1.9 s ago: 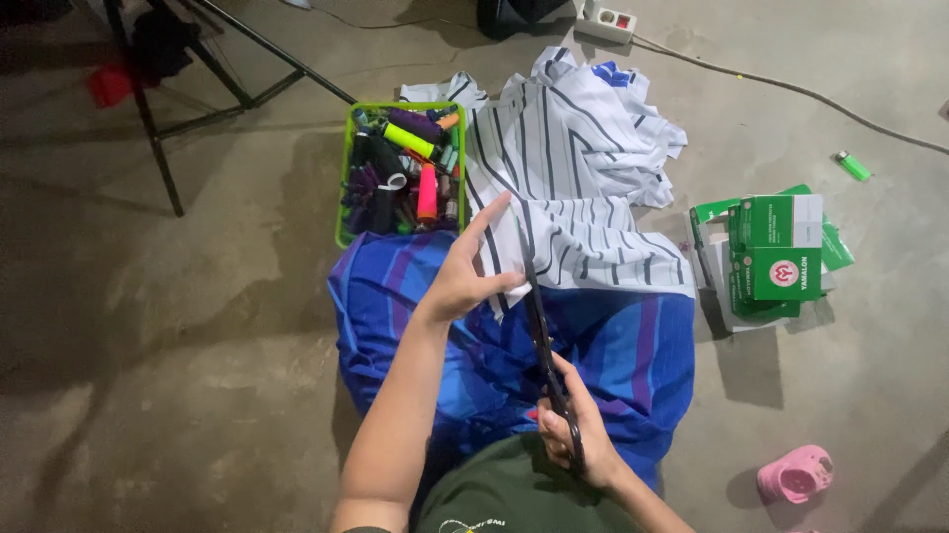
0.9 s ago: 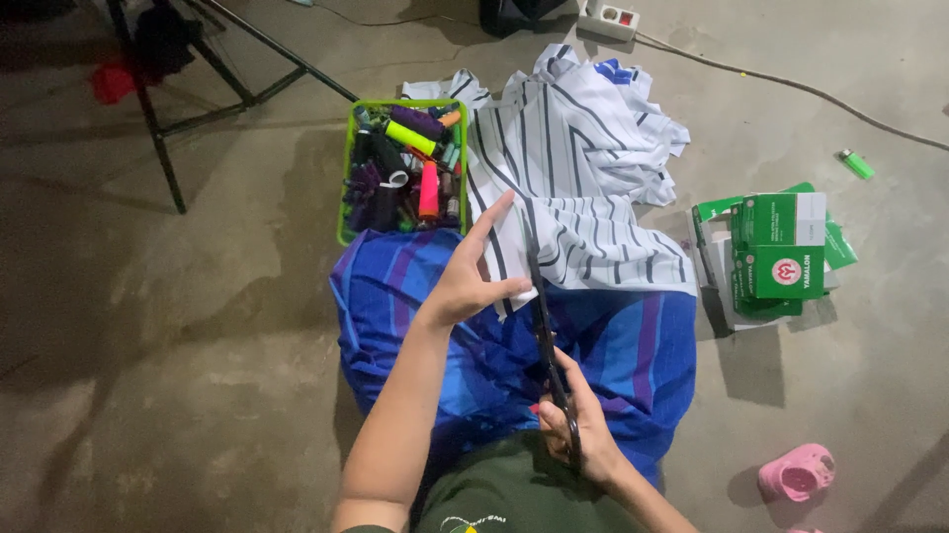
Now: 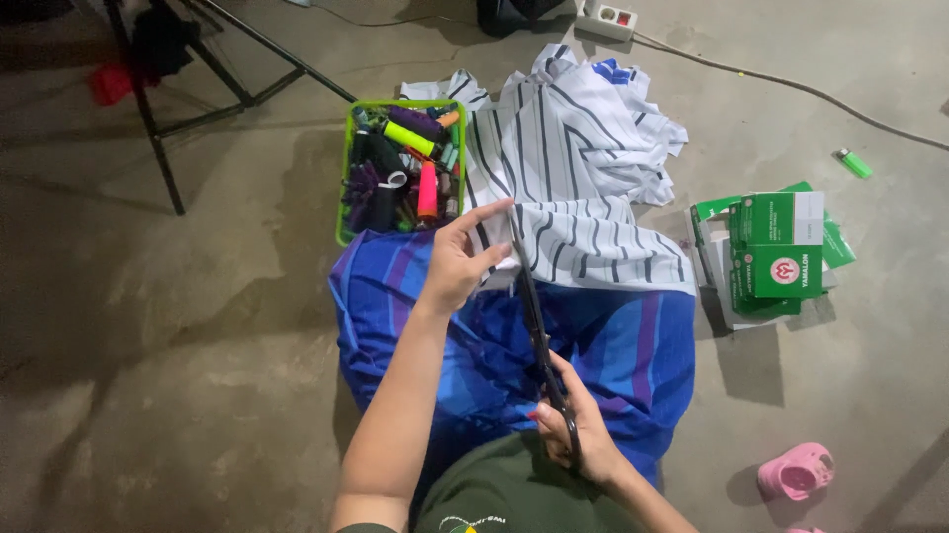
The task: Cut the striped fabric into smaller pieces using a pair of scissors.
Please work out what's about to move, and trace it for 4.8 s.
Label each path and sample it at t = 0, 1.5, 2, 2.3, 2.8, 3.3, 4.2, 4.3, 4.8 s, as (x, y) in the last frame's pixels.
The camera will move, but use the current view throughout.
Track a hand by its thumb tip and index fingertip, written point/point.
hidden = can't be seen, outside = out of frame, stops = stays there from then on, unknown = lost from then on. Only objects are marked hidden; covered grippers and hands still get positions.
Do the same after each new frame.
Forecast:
left hand: (512, 246)/(513, 203) (525, 279)/(515, 200) (511, 244)/(510, 206) (510, 257)/(505, 192) (520, 277)/(513, 191) (521, 281)/(512, 193) (522, 282)/(513, 198) (522, 283)/(514, 200) (506, 231)/(512, 204)

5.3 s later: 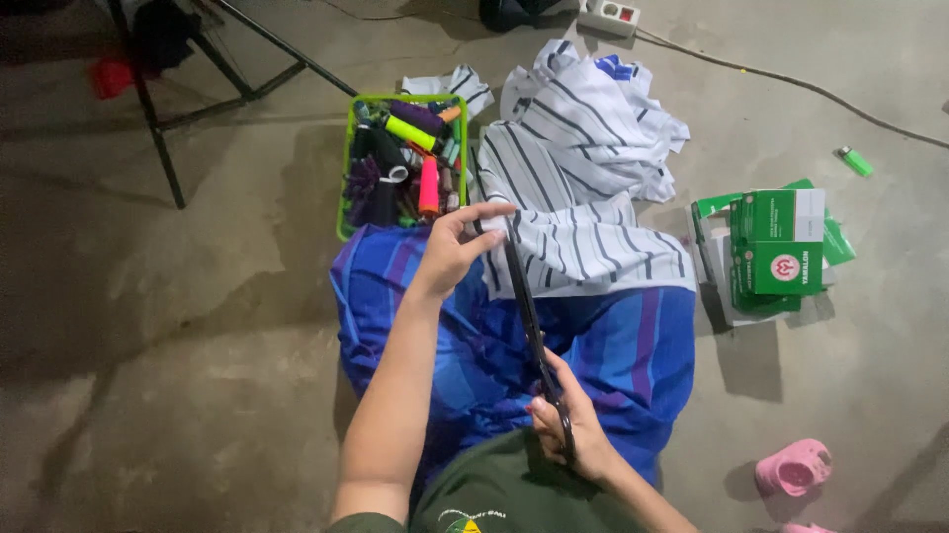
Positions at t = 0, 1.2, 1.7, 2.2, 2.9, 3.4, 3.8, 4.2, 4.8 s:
left hand: (503, 236)/(512, 211) (528, 277)/(512, 193) (528, 281)/(512, 196) (513, 234)/(518, 202) (527, 278)/(513, 189) stops

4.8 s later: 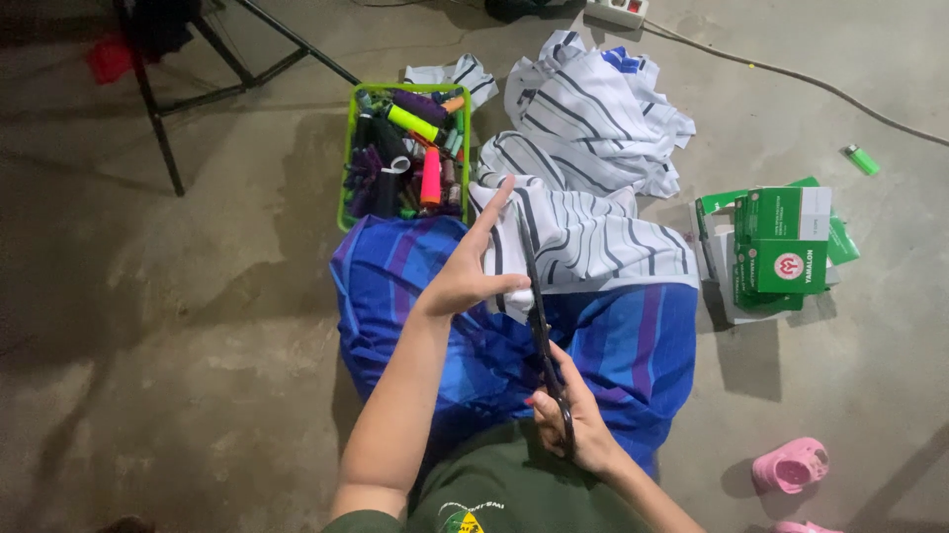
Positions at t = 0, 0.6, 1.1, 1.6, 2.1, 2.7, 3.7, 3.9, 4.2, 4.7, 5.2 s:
left hand: (531, 277)/(512, 181) (507, 237)/(510, 196) (514, 261)/(510, 186) (515, 263)/(499, 179) (513, 264)/(492, 173) (525, 275)/(503, 178) (524, 280)/(503, 180) (521, 272)/(503, 185) (496, 227)/(503, 201) (500, 253)/(488, 179) (523, 267)/(503, 181)

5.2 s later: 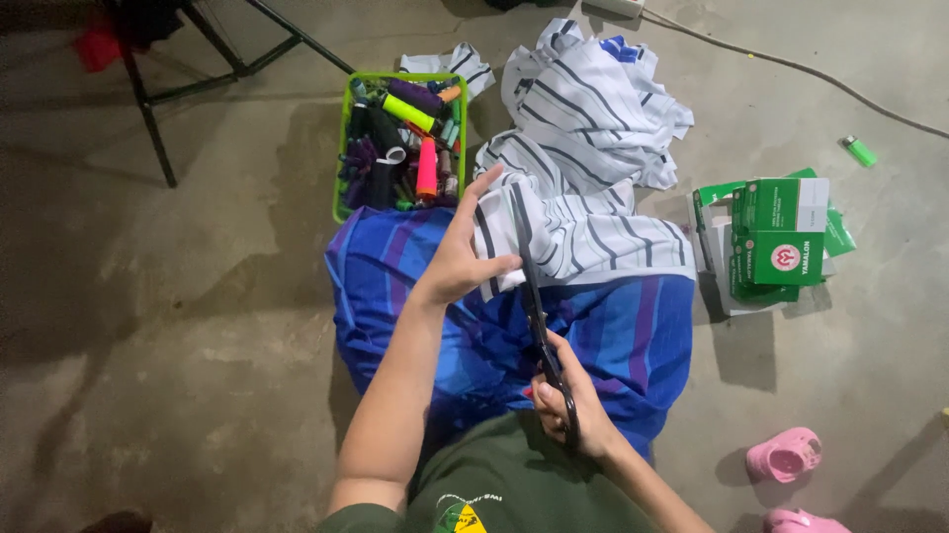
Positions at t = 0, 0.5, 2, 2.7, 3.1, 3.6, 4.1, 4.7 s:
left hand: (521, 258)/(501, 170) (524, 263)/(504, 172) (500, 229)/(501, 180) (522, 264)/(510, 168) (527, 266)/(513, 173) (527, 268)/(510, 173) stops

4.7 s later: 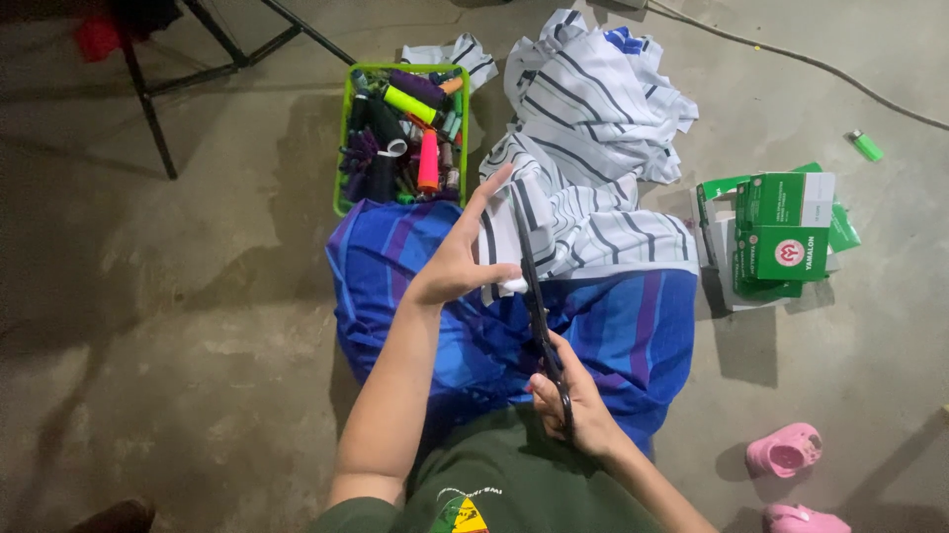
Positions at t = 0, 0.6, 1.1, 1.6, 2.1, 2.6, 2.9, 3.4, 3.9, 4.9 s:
large black scissors: (538, 318) (531, 320) (532, 319) (537, 350) (608, 251) (516, 264) (518, 266) (557, 242) (542, 240) (560, 289)
white fabric with dark stripes: (568, 215) (563, 214) (562, 215) (562, 216) (563, 211) (564, 204) (565, 204) (565, 207) (565, 222) (549, 259)
left hand: (524, 267)/(511, 168) (496, 213)/(504, 187) (495, 225)/(488, 178) (462, 260)/(482, 236) (491, 261)/(484, 226) (525, 335)/(508, 242) (537, 347)/(523, 250) (524, 299)/(509, 250) (536, 318)/(552, 298) (473, 355)/(486, 364)
right hand: (533, 378)/(536, 327) (529, 381)/(530, 333) (537, 378)/(531, 332) (557, 396)/(560, 359) (557, 306)/(598, 257) (510, 306)/(515, 272) (508, 312)/(513, 282) (527, 281)/(551, 260) (534, 285)/(547, 260) (549, 342)/(568, 296)

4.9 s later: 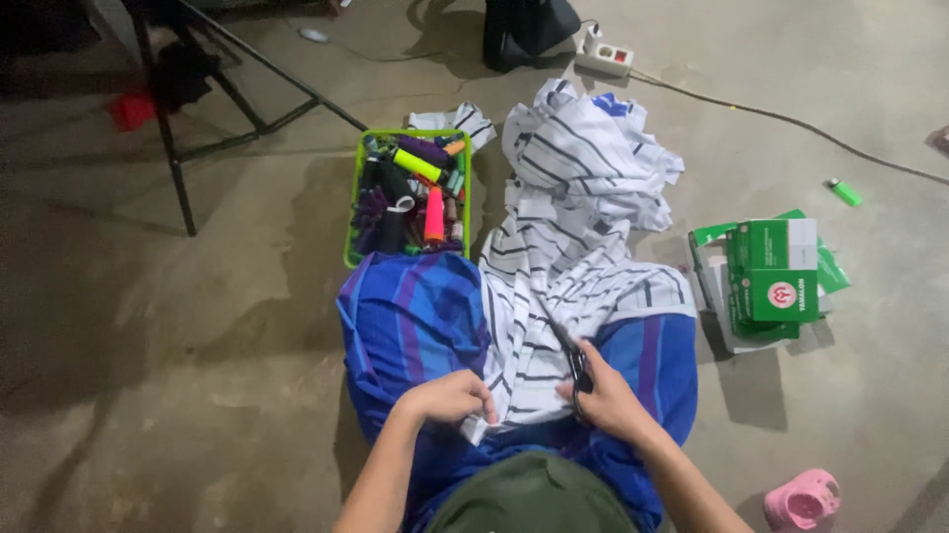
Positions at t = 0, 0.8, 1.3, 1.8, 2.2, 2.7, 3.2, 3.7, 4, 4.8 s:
large black scissors: (564, 338) (636, 260) (655, 287) (712, 257) outside (759, 265) (587, 343) (558, 371) (555, 373) (561, 387)
white fabric with dark stripes: (552, 308) (524, 266) (558, 384) (523, 373) (564, 166) (533, 227) (531, 232) (529, 233) (529, 233) (523, 239)
left hand: (480, 404)/(493, 414) (538, 365)/(567, 334) outside (406, 342)/(443, 325) (356, 76)/(367, 24) (472, 316)/(474, 296) (479, 309)/(483, 293) (483, 293)/(480, 271) (473, 296)/(476, 282) (463, 308)/(465, 291)
right hand: (554, 390)/(571, 344) (600, 296)/(638, 230) (639, 323)/(654, 306) (668, 314)/(697, 273) (859, 104)/outside (709, 292)/(738, 280) (593, 401)/(598, 351) (595, 423)/(565, 379) (601, 428)/(565, 376) (605, 420)/(573, 387)

